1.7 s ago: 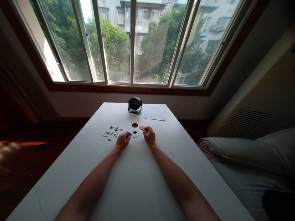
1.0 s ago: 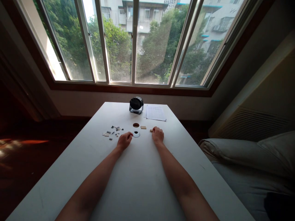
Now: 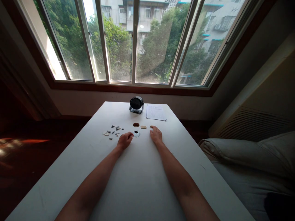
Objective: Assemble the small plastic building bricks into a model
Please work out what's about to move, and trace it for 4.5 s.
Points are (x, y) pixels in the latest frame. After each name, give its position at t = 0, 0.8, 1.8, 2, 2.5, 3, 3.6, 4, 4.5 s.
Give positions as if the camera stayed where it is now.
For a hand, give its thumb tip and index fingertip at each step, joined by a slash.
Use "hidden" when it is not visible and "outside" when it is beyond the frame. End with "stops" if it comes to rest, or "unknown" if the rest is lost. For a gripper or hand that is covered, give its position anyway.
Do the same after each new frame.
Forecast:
tiny grey brick: hidden hidden (128, 143) (127, 143) (129, 142) (132, 140) (137, 136) (134, 136) (134, 135)
left hand: (132, 136)/(134, 137) (124, 132)/(126, 132) (121, 130)/(126, 132) (123, 130)/(127, 133) (128, 132)/(129, 134) (131, 135)/(131, 137) (129, 136)/(129, 136) (131, 134)/(130, 136) (133, 135)/(133, 138)
right hand: (151, 131)/(152, 126) (149, 130)/(152, 126) (128, 144)/(127, 138) (128, 144)/(127, 142) (131, 143)/(130, 142) (134, 141)/(133, 141) (139, 136)/(138, 136) (138, 138)/(136, 137) (137, 137)/(135, 136)

